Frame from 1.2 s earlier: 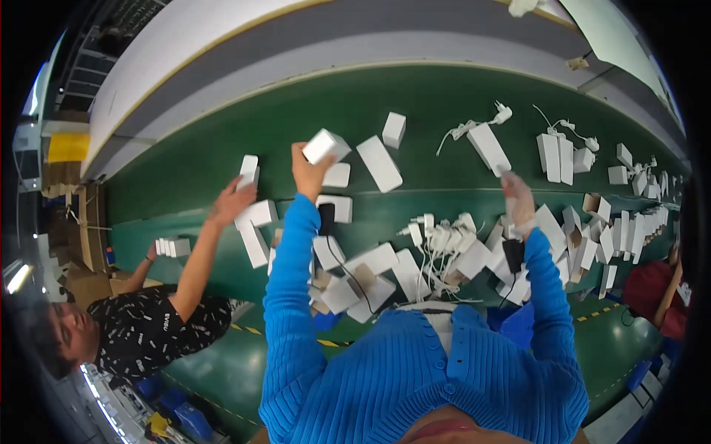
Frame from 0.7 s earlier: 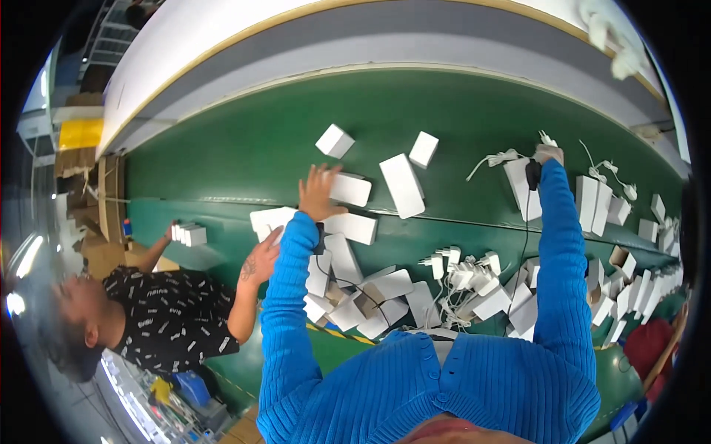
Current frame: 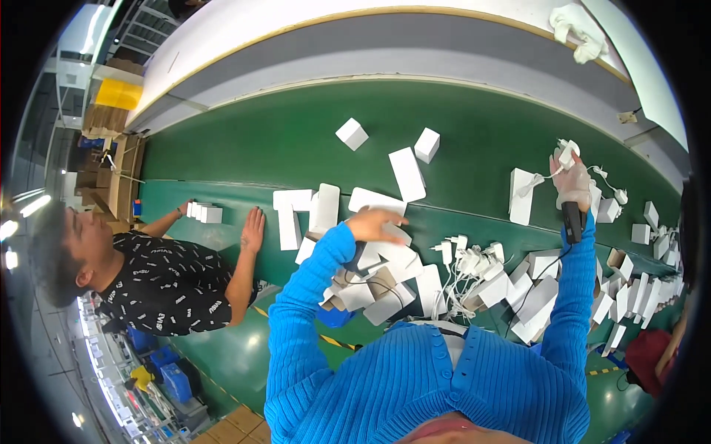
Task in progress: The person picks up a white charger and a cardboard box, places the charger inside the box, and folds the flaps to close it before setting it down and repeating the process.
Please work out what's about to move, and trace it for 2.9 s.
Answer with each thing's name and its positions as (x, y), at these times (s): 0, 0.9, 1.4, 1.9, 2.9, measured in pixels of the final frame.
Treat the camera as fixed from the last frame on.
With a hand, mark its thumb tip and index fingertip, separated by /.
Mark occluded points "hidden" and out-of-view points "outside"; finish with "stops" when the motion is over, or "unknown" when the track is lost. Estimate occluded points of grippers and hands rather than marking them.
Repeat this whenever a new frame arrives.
white charger with cable: (567, 155) (579, 208) (486, 289) (482, 279) (490, 299)
white cardboard box with open flap: (407, 174) (446, 246) (439, 203) (439, 203) (443, 189)
left hand: (392, 251)/(405, 223) (455, 256)/(451, 211) (448, 224)/(467, 231) (474, 248)/(482, 241) (427, 198)/(432, 169)
right hand: (570, 150)/(563, 146) (594, 208)/(582, 185) (499, 288)/(489, 264) (473, 278)/(482, 262) (502, 294)/(493, 281)

